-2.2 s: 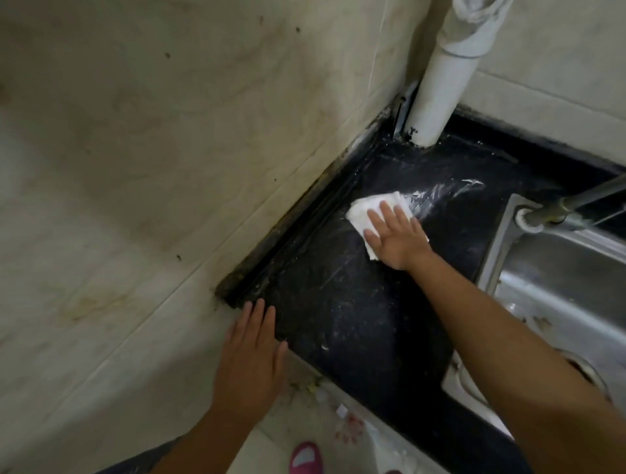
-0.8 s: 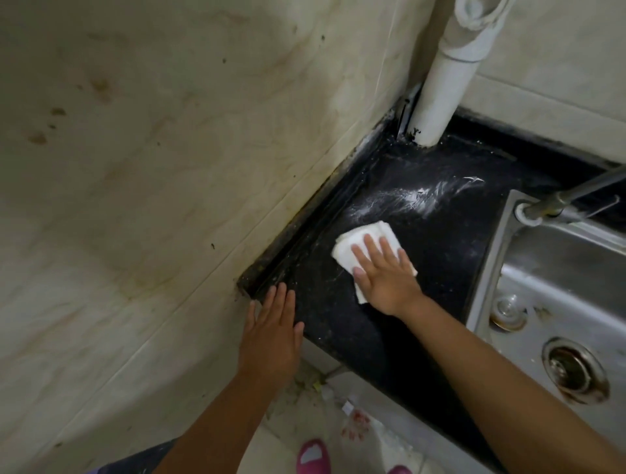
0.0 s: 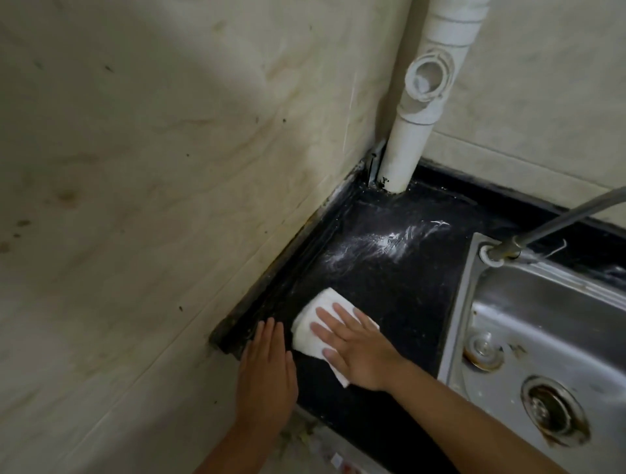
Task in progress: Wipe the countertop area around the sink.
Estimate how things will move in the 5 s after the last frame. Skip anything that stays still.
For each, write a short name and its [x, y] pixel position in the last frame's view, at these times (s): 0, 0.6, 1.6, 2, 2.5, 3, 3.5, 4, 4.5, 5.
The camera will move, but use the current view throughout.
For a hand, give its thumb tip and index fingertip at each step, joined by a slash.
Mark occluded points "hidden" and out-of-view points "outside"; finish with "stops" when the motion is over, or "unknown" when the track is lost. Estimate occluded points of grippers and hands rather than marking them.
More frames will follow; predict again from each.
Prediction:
white cloth: [330, 328] [334, 276] [342, 268] [392, 239] [412, 217] [411, 274] [433, 211] [399, 256] [405, 268] [406, 275]
left hand: [289, 363]/[281, 361] [312, 326]/[292, 300] [328, 338]/[298, 310] [324, 334]/[296, 305] [319, 334]/[298, 335] [330, 326]/[301, 307] [365, 279]/[341, 264] [354, 289]/[338, 286] [359, 277]/[340, 258] [355, 288]/[339, 284]
right hand: [324, 331]/[320, 328] [325, 280]/[321, 274] [337, 276]/[323, 259] [379, 245]/[378, 233] [401, 225]/[400, 211] [400, 282]/[395, 268] [418, 214]/[422, 201] [396, 258]/[385, 260] [404, 269]/[396, 274] [404, 279]/[398, 279]

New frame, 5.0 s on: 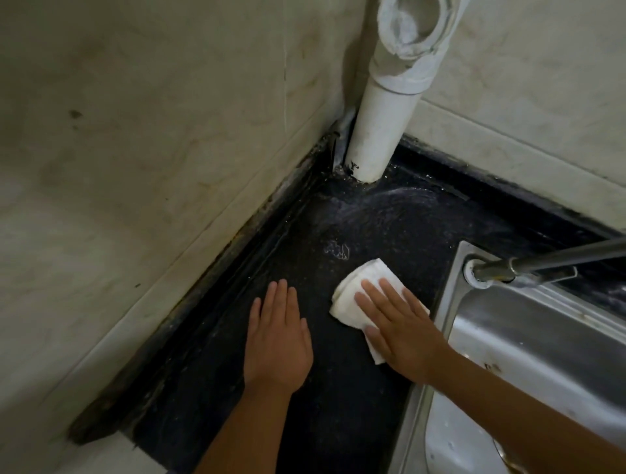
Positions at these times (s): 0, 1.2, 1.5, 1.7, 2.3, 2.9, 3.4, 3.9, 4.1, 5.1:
white cloth: [370, 302] [343, 223] [375, 294] [352, 267] [336, 237] [440, 210] [373, 292] outside outside outside
left hand: [301, 322]/[286, 308] [298, 318]/[279, 302] [298, 319]/[280, 303] [297, 319]/[280, 304] [298, 319]/[281, 307] [305, 311]/[285, 277] [299, 324]/[282, 307] [420, 387]/[395, 369] [560, 428]/[510, 415] outside
right hand: [365, 312]/[360, 301] [328, 237]/[324, 211] [373, 329]/[367, 319] [344, 280]/[339, 261] [322, 247]/[319, 220] [422, 215]/[439, 202] [369, 301]/[376, 273] outside outside outside

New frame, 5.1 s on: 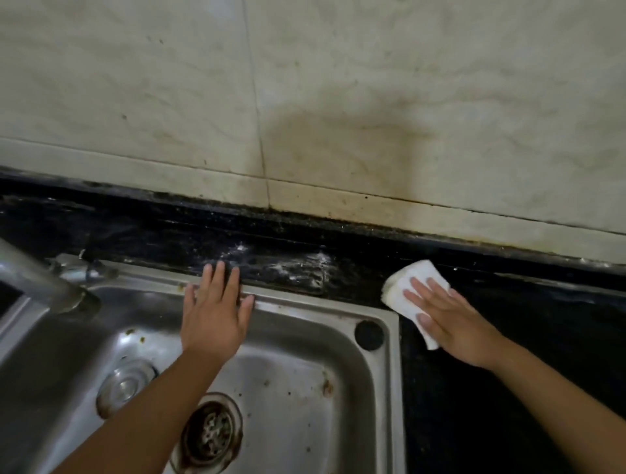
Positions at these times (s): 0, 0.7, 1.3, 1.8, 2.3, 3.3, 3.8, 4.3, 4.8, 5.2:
white cloth: [416, 296] [353, 285] [319, 283] [315, 280] [267, 275] [259, 271] [240, 272] [175, 247] [181, 246] [259, 272]
left hand: [254, 288]/[234, 263] [249, 279]/[233, 246] [205, 273]/[185, 248] [206, 274]/[184, 249] [205, 271]/[183, 245] [142, 288]/[133, 252] [140, 294]/[131, 254] [152, 297]/[142, 270] [149, 294]/[141, 257] [169, 281]/[146, 253]
right hand: [433, 319]/[399, 282] [362, 302]/[337, 274] [317, 303]/[304, 279] [308, 300]/[295, 279] [253, 291]/[247, 268] [254, 283]/[239, 259] [237, 284]/[224, 264] [162, 264]/[151, 250] [173, 256]/[164, 241] [262, 290]/[250, 267]

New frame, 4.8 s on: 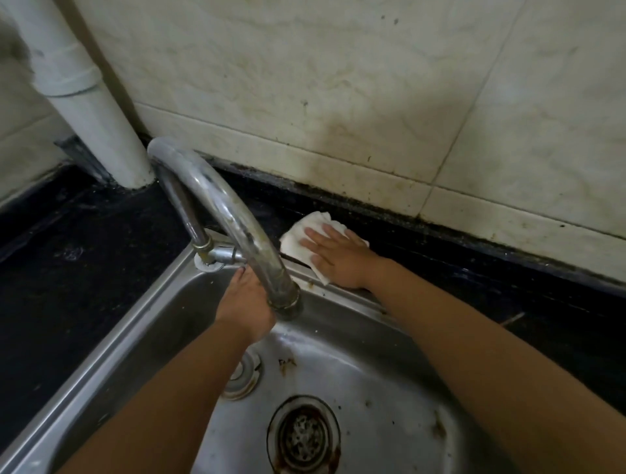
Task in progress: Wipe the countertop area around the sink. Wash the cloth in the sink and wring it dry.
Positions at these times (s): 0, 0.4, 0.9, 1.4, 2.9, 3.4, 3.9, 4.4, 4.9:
white cloth: [315, 242] [416, 292] [370, 258] [370, 268] outside [290, 470] [282, 396] [293, 383] [311, 359]
left hand: [280, 286]/[277, 246] [315, 279]/[285, 244] [321, 276]/[303, 242] [328, 279]/[299, 239] [436, 467]/[393, 375] [205, 322]/[206, 261] [244, 259]/[257, 215] [234, 278]/[256, 237] [231, 346]/[253, 301]
right hand: [309, 252]/[297, 234] [439, 317]/[391, 280] [359, 270]/[347, 245] [367, 284]/[348, 262] outside [312, 465]/[303, 414] [315, 392]/[295, 373] [321, 385]/[317, 361] [327, 367]/[355, 341]

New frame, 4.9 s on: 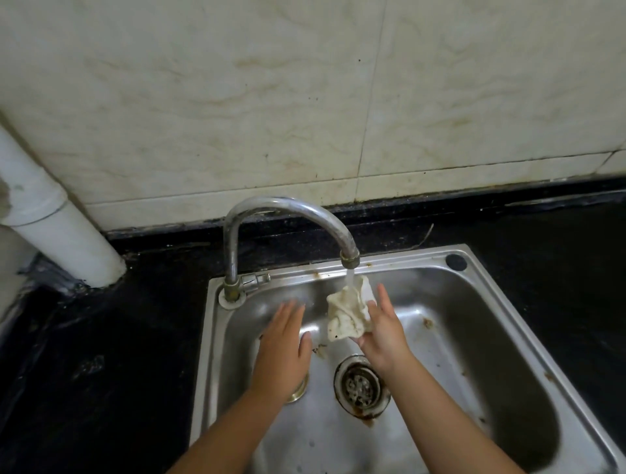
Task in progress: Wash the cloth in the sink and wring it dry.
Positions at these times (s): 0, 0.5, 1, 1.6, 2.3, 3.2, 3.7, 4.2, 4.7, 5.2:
white cloth: [350, 309] [355, 313] [351, 302] [345, 311] [346, 300] [349, 326] [358, 308] [343, 310] [346, 312] [346, 315]
left hand: [307, 323]/[300, 292] [342, 286]/[348, 288] [332, 270]/[337, 268] [323, 281]/[333, 284] [336, 286]/[332, 273] [349, 302]/[341, 291] [341, 308]/[345, 303] [325, 289]/[317, 285] [330, 294]/[345, 297] [336, 299]/[331, 287]
right hand: [365, 302]/[367, 284] [360, 311]/[358, 297] [367, 298]/[362, 291] [370, 288]/[365, 293] [371, 265]/[367, 278] [362, 300]/[351, 302] [359, 299]/[363, 283] [351, 301]/[344, 296] [350, 282]/[347, 285] [347, 312]/[345, 308]

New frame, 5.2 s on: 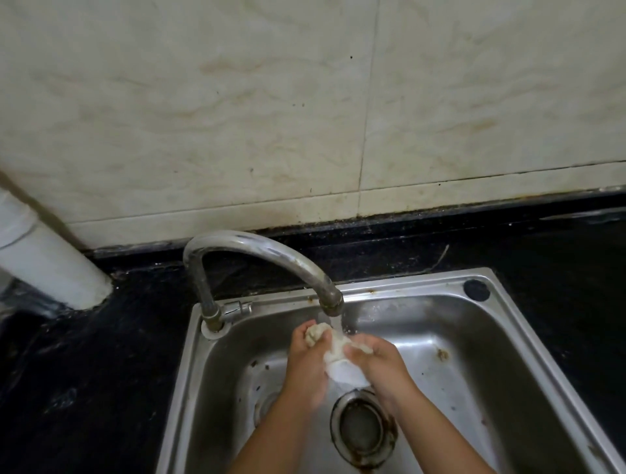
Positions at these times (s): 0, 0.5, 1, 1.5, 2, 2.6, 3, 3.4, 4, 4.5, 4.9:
white cloth: [339, 355] [328, 361] [346, 364] [361, 370] [340, 367] [330, 358] [343, 376] [344, 373] [345, 353] stops
left hand: [329, 335]/[323, 321] [327, 351]/[322, 336] [332, 342]/[336, 329] [337, 335]/[343, 337] [329, 339]/[329, 342] [317, 337]/[307, 342] [335, 342]/[345, 343] [328, 332]/[331, 339] [332, 313]/[343, 317] [330, 312]/[344, 320] [326, 329]/[329, 331]
right hand: [340, 351]/[339, 346] [336, 352]/[331, 351] [348, 359]/[341, 350] [372, 356]/[379, 336] [331, 353]/[337, 357] [343, 362]/[329, 334] [351, 343]/[340, 341] [348, 338]/[337, 347] [345, 329]/[347, 332] [347, 326]/[348, 339] [355, 334]/[354, 337]

